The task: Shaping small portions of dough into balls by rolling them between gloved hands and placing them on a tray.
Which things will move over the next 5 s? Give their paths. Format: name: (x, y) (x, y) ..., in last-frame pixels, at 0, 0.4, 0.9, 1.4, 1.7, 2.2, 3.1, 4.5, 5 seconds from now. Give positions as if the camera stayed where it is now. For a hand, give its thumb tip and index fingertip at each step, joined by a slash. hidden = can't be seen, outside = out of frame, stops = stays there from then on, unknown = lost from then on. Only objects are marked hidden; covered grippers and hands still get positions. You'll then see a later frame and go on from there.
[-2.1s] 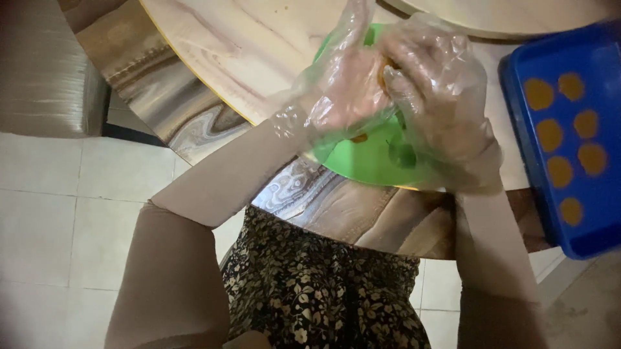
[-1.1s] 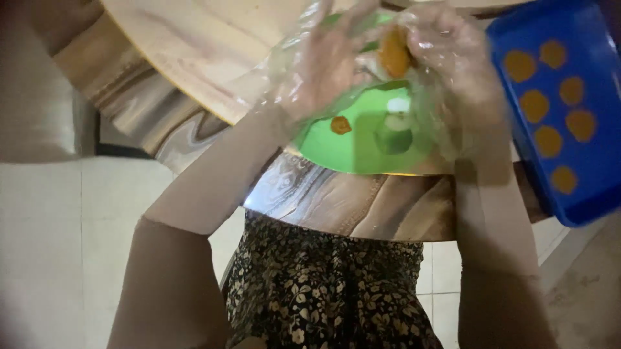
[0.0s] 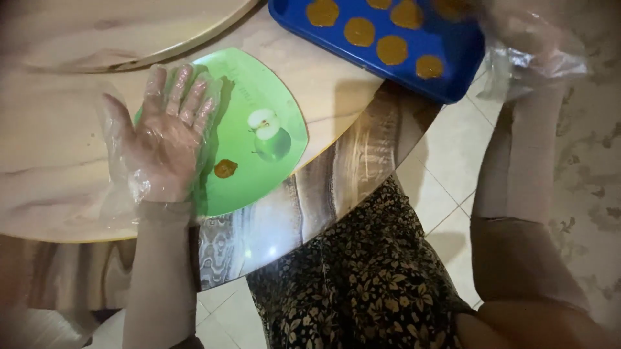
orange-brown dough piece: (452, 7) (450, 47) (444, 40) (454, 54) stops
left hand: (106, 98)/(163, 65) (97, 103)/(152, 69) (102, 104)/(156, 73) (109, 101)/(160, 74) (104, 104)/(160, 70) (48, 113)/(110, 57) (65, 115)/(123, 61) (30, 147)/(42, 139) (64, 107)/(99, 78)
right hand: (414, 21)/outside (443, 18)/outside (445, 19)/(468, 2) (451, 17)/(461, 9) (452, 21)/(453, 2) (418, 34)/(403, 19) (392, 22)/(391, 7) (160, 211)/(187, 185) (100, 178)/(112, 177)

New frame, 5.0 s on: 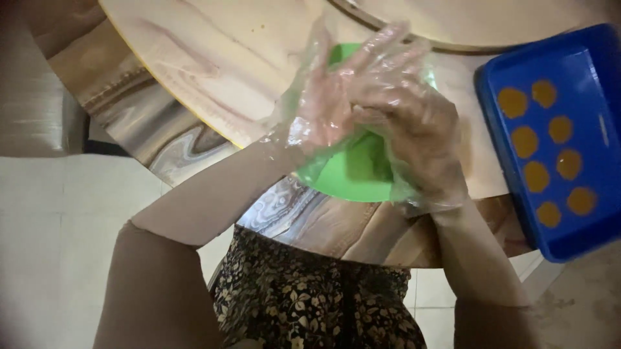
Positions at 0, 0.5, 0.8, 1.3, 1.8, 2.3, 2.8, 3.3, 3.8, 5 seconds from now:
left hand: (325, 16)/(405, 30) (318, 24)/(395, 22) (356, 85)/(382, 53) (349, 62)/(384, 44) (352, 40)/(400, 78) (334, 40)/(390, 35) (326, 22)/(421, 1) (333, 40)/(409, 37) (323, 26)/(403, 10) (307, 19)/(392, 9)
right hand: (364, 101)/(360, 103) (351, 102)/(355, 86) (349, 87)/(351, 80) (361, 95)/(356, 87) (417, 71)/(372, 59) (382, 103)/(364, 81) (342, 118)/(339, 79) (345, 141)/(349, 89) (351, 142)/(365, 82) (368, 134)/(357, 76)

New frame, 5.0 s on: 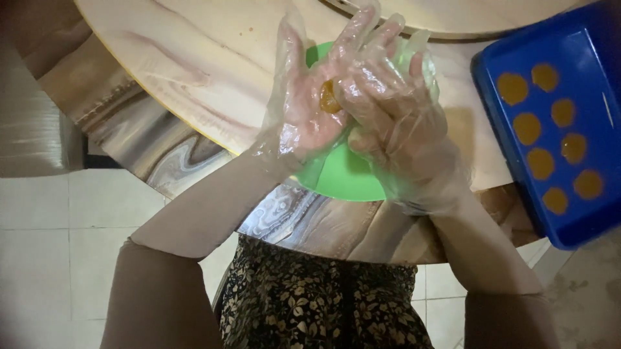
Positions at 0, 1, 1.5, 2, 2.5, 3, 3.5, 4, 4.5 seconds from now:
orange-brown dough piece: (331, 96) (339, 98) (342, 107) (344, 114) (352, 113) hidden hidden hidden (330, 108)
left hand: (284, 27)/(373, 11) (298, 26)/(385, 14) (301, 22)/(389, 13) (310, 29)/(388, 36) (315, 39)/(391, 38) (323, 29)/(392, 39) (299, 17)/(382, 11) (307, 24)/(384, 17) (302, 21)/(388, 14)
right hand: (353, 141)/(339, 83) (362, 159)/(354, 86) (393, 81)/(359, 61) (369, 96)/(355, 77) (361, 109)/(355, 100) (352, 53)/(372, 42) (379, 110)/(344, 78) (321, 152)/(317, 81) (338, 112)/(329, 79)

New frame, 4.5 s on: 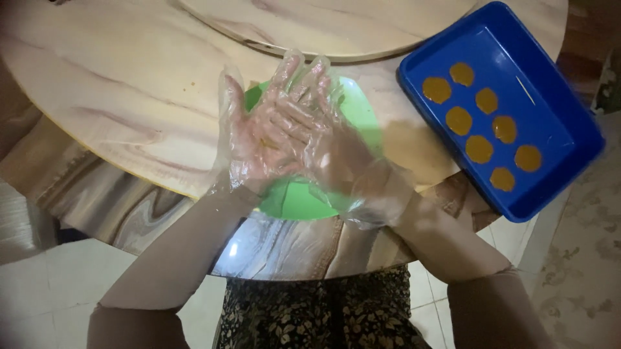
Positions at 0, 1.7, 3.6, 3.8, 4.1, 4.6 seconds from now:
orange-brown dough piece: (271, 141) (267, 144) hidden hidden (270, 122) (269, 122)
left hand: (228, 71)/(299, 54) (220, 71)/(296, 52) (222, 71)/(293, 49) (223, 71)/(295, 50) (221, 69)/(296, 45) (223, 69)/(266, 85)
right hand: (281, 142)/(264, 115) (325, 108)/(298, 101) (260, 165)/(257, 106) (267, 99)/(243, 76) (267, 170)/(260, 135) (288, 145)/(287, 89)

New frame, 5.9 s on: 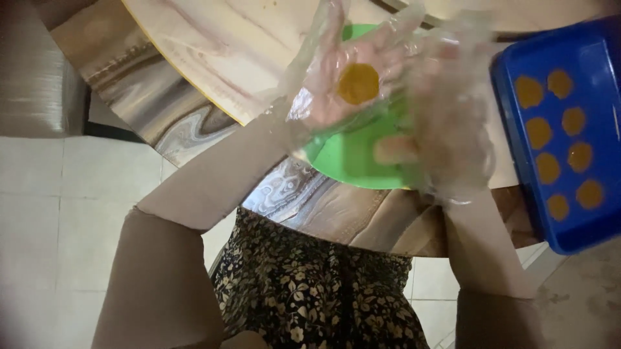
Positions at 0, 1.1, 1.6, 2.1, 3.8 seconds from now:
orange-brown dough piece: (358, 83) (362, 86) (371, 100) (389, 104) (355, 79)
left hand: (337, 1)/(402, 27) (371, 38)/(380, 30) (365, 38)/(416, 91) (360, 9)/(390, 40) outside
right hand: (374, 147)/(397, 68) (367, 89)/(368, 57) (368, 112)/(377, 74) (376, 105)/(369, 97) (394, 91)/(378, 43)

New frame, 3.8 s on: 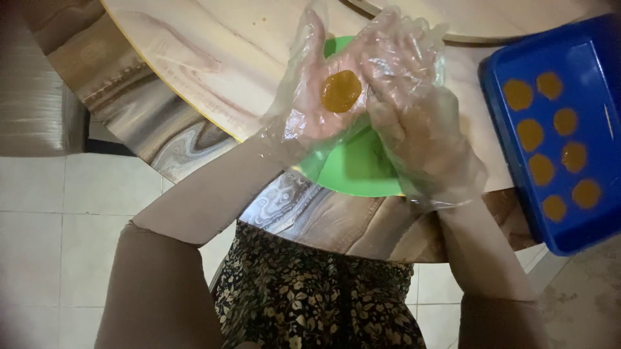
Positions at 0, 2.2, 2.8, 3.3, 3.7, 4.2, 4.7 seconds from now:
orange-brown dough piece: (341, 91) (341, 93) (340, 96) (335, 106) (341, 91) (333, 88) (330, 89)
left hand: (306, 17)/(391, 14) (312, 19)/(382, 37) (316, 24)/(369, 49) (339, 126)/(337, 29) (327, 17)/(383, 48) (293, 102)/(345, 22) (328, 16)/(403, 26)
right hand: (374, 104)/(359, 57) (358, 125)/(365, 88) (366, 136)/(349, 93) (335, 145)/(320, 89) (344, 162)/(357, 111) (327, 152)/(324, 97) (330, 157)/(324, 100)

